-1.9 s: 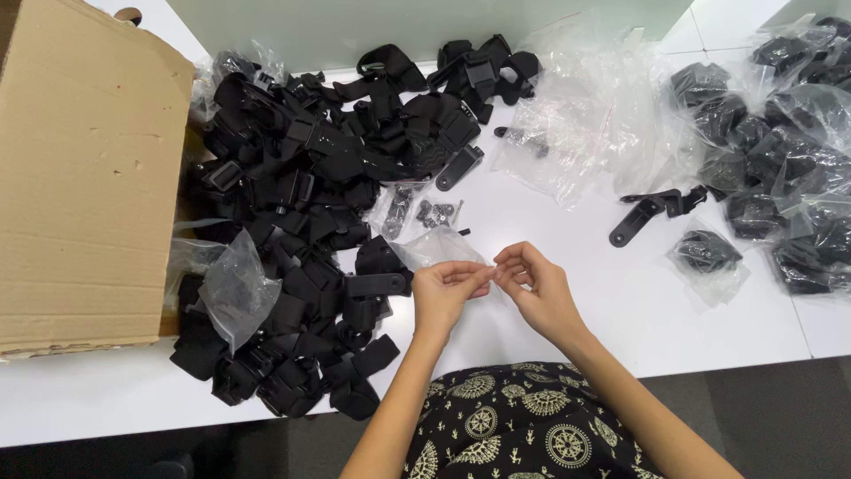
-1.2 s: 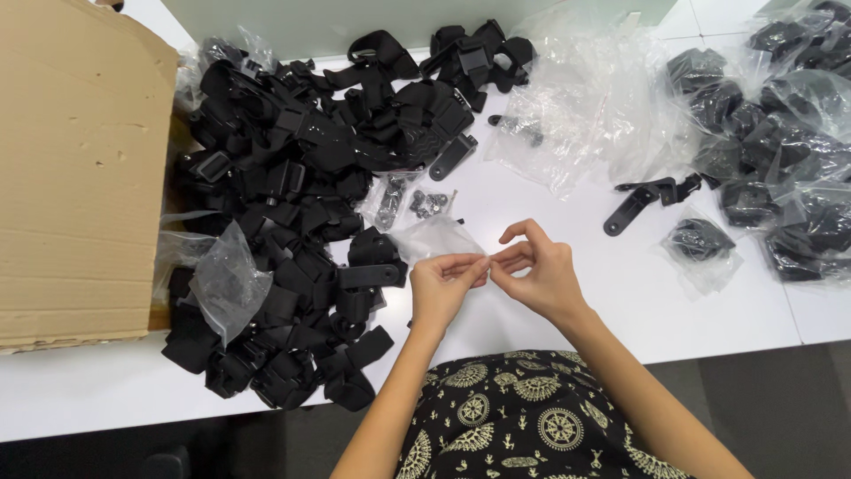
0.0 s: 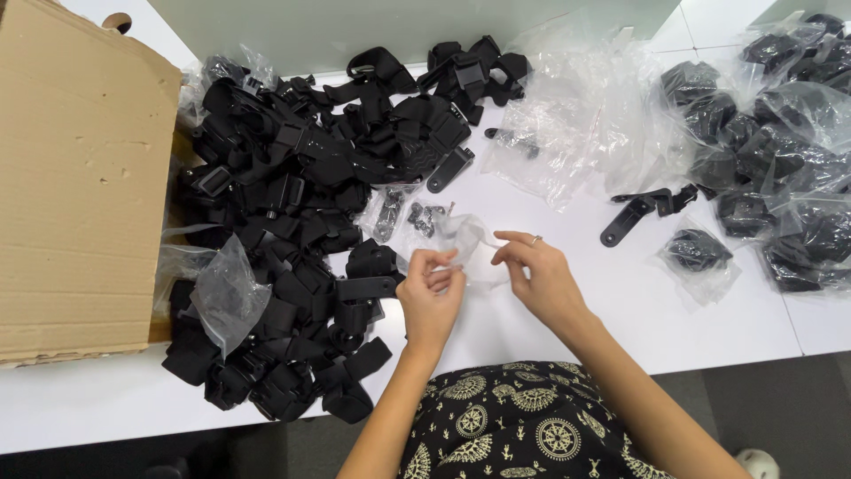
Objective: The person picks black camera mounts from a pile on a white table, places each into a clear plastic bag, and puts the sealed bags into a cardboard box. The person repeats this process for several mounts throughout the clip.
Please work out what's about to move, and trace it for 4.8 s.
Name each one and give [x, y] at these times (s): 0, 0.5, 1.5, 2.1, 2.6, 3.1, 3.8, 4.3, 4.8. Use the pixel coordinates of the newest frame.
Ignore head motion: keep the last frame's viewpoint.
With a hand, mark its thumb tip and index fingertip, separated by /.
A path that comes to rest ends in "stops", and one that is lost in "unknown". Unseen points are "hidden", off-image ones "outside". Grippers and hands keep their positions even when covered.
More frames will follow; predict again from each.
clear zip plastic bag: [468, 253] [470, 248] [488, 241] [459, 249] stops
black head strap mount: [374, 263] [374, 263] [374, 263] [374, 263] [358, 263] [364, 261] [368, 247] [387, 257] [461, 235]
black L-shaped bracket: [367, 287] [367, 287] [367, 287] [367, 287] [360, 283] [367, 282] [358, 249] [340, 269] [350, 279]
black phone clamp: hidden [407, 321] [407, 321] [407, 321] [393, 302] [385, 293] [392, 299] stops
left hand: [457, 270]/[447, 265] [456, 279]/[461, 238] [417, 261]/[418, 247] [340, 268]/[336, 251] [364, 301]/[346, 263] [337, 266]/[331, 261] [327, 235]/[343, 234] [318, 250]/[344, 246] [337, 252]/[362, 261]
right hand: [510, 259]/[497, 257] [500, 261]/[493, 233] [552, 221]/[545, 218] [456, 283]/[452, 264] [418, 309]/[408, 291] [417, 291]/[406, 270] [412, 263]/[410, 236] [433, 234]/[432, 232] [491, 179]/[480, 197]

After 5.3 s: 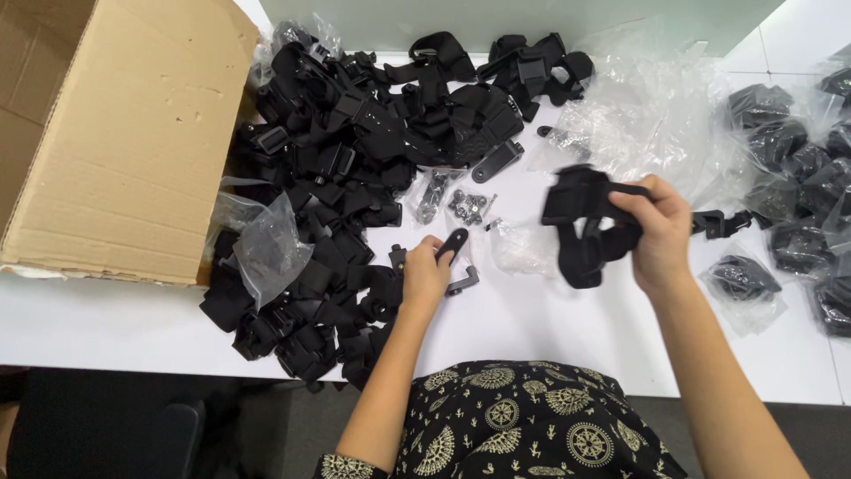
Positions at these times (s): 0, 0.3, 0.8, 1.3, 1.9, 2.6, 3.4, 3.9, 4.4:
black head strap mount: [588, 224] [613, 255] [544, 257] [458, 264] [436, 249] [446, 246] [518, 268] [523, 270] [489, 286]
left hand: [450, 252]/[441, 247] [437, 256]/[433, 247] [469, 248]/[471, 256] [432, 250]/[441, 249] [413, 248]/[422, 248] [416, 236]/[436, 238] [500, 259]/[501, 255] [503, 257]/[485, 260] [473, 236]/[474, 270]
right hand: [618, 195]/[628, 201] [640, 221]/[652, 231] [561, 248]/[565, 249] [502, 254]/[503, 260] [505, 241]/[493, 221] [474, 227]/[467, 204] [514, 244]/[494, 240] [557, 227]/[513, 220] [535, 239]/[517, 224]

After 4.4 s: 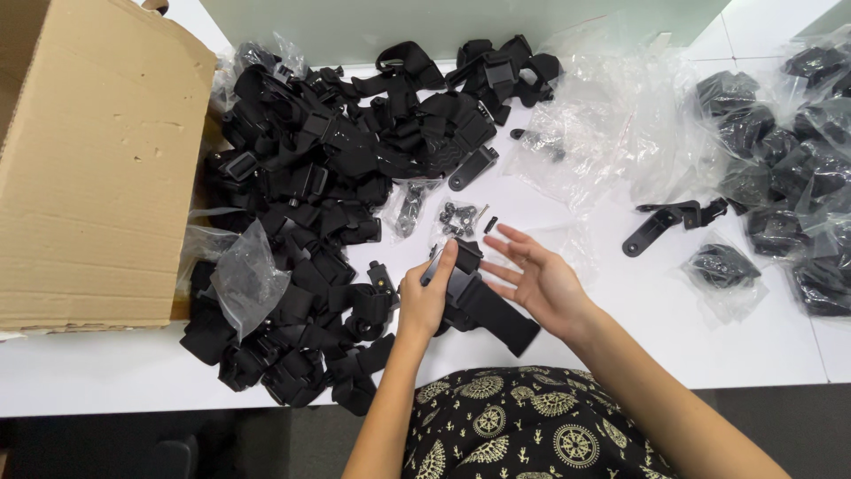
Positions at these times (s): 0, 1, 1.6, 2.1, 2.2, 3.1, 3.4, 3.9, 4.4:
clear zip plastic bag: [565, 243] [565, 243] [565, 243] [565, 243] [565, 243] [542, 270] [573, 265] [544, 278] [528, 278]
black head strap mount: [472, 295] [489, 267] [474, 244] [515, 272] [522, 275] [734, 279] [694, 278] [597, 276] [556, 265]
left hand: [454, 245]/[459, 279] [493, 259]/[457, 232] [487, 254]/[469, 227] [522, 274]/[506, 255] [527, 275]/[507, 252] [577, 300]/[588, 225] [600, 300]/[593, 225] [572, 313]/[577, 244] [561, 301]/[540, 238]
right hand: [516, 243]/[499, 228] [495, 267]/[492, 238] [520, 251]/[515, 245] [562, 241]/[506, 246] [541, 255]/[511, 247] [763, 261]/[725, 258] [712, 262]/[696, 258] [578, 293]/[597, 250] [585, 261]/[570, 258]

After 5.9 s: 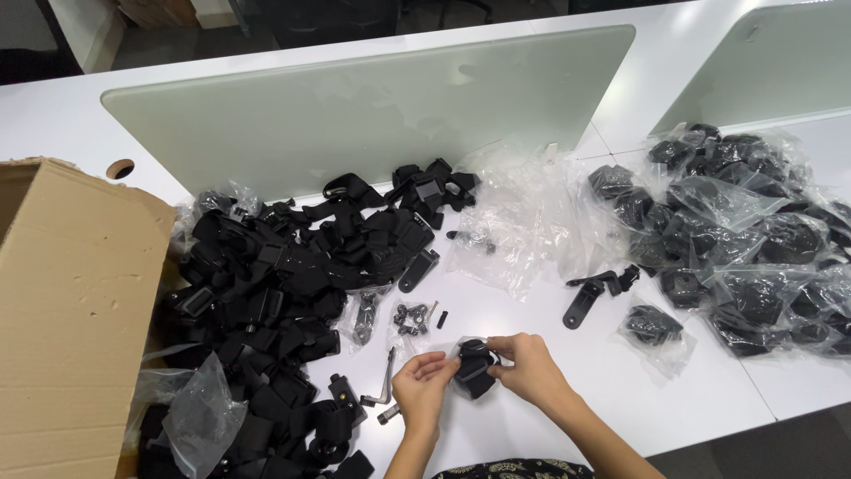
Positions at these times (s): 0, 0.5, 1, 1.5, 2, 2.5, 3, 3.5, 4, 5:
clear zip plastic bag: [473, 370] [477, 371] [477, 364] [469, 357] [462, 357] [458, 358] [457, 356] [457, 357] [453, 359] [456, 365]
black head strap mount: [475, 369] [477, 370] [477, 362] [469, 357] [462, 359] [458, 359] stops
left hand: [457, 362]/[445, 354] [455, 366]/[453, 355] [446, 364]/[456, 350] [442, 365]/[444, 357] [427, 357]/[420, 346] [424, 357]/[406, 336] [425, 358]/[420, 356] [436, 363]/[423, 359] [432, 363]/[426, 359] [453, 370]/[452, 362]
right hand: [495, 371]/[488, 343] [507, 356]/[490, 342] [518, 350]/[497, 337] [516, 341]/[501, 334] [509, 345]/[506, 337] [505, 342]/[507, 333] [495, 346]/[494, 342] [486, 353]/[487, 349] [477, 360]/[484, 347] [472, 370]/[480, 364]

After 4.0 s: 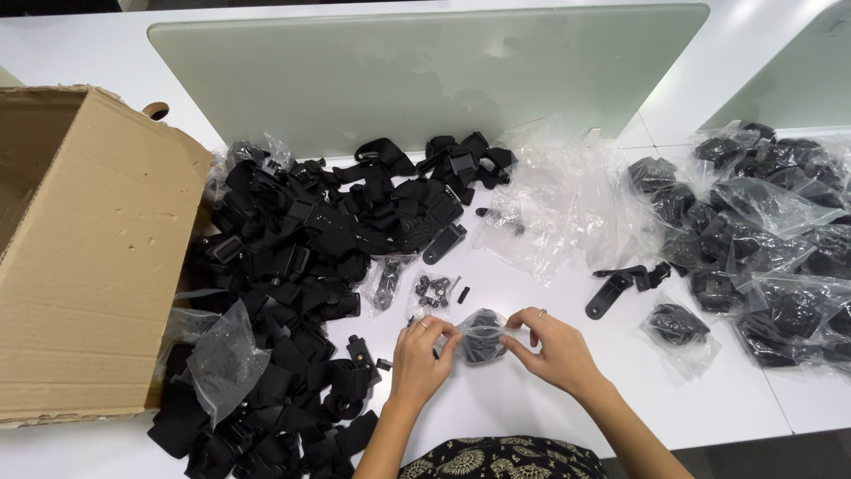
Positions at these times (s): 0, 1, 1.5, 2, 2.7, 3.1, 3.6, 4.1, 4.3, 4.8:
clear zip plastic bag: [481, 337] [483, 343] [486, 345] [492, 343] [504, 337] [488, 370] [373, 342] [132, 305] outside [27, 236]
black head strap mount: [481, 338] [484, 343] [487, 345] [495, 343] [514, 338] [490, 375] [352, 362] [41, 340] outside outside
left hand: [459, 338]/[452, 333] [478, 348]/[478, 340] [485, 351]/[482, 347] [501, 360]/[503, 356] [516, 344]/[505, 341] [495, 352]/[462, 355] [313, 348]/[285, 303] [88, 404]/[35, 283] outside [33, 242]/[7, 241]
right hand: [505, 341]/[513, 330] [499, 350]/[507, 346] [496, 356]/[502, 349] [515, 364]/[521, 358] [543, 349]/[554, 342] [521, 354]/[542, 350] [365, 340]/[373, 346] [116, 230]/[110, 256] outside [7, 231]/[8, 224]

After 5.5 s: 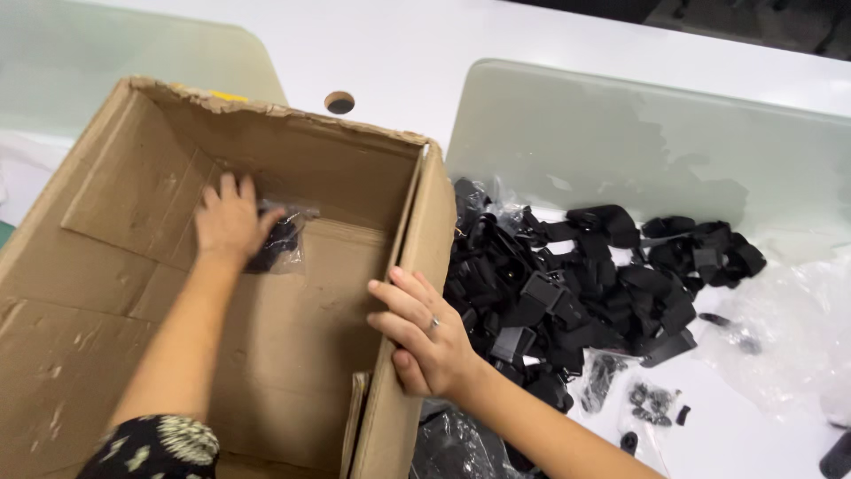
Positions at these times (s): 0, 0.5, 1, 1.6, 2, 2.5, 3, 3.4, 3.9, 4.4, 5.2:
clear zip plastic bag: [277, 237] [307, 250] [307, 250] [307, 250] [307, 250] [307, 250] [307, 250] hidden hidden hidden hidden
black head strap mount: [273, 238] [293, 249] [293, 249] [293, 249] [293, 249] [293, 249] hidden hidden hidden hidden hidden
clear zip plastic bag: [452, 446] [452, 446] [452, 446] [452, 446] [452, 446] [565, 465] [667, 461] [698, 458] outside outside outside
left hand: [281, 209]/[241, 179] [408, 277]/[352, 232] outside outside outside outside outside/[612, 459] outside/[681, 470] outside outside outside
right hand: [399, 344]/[378, 315] [457, 393]/[465, 339] outside/[640, 467] outside outside outside outside outside outside outside outside

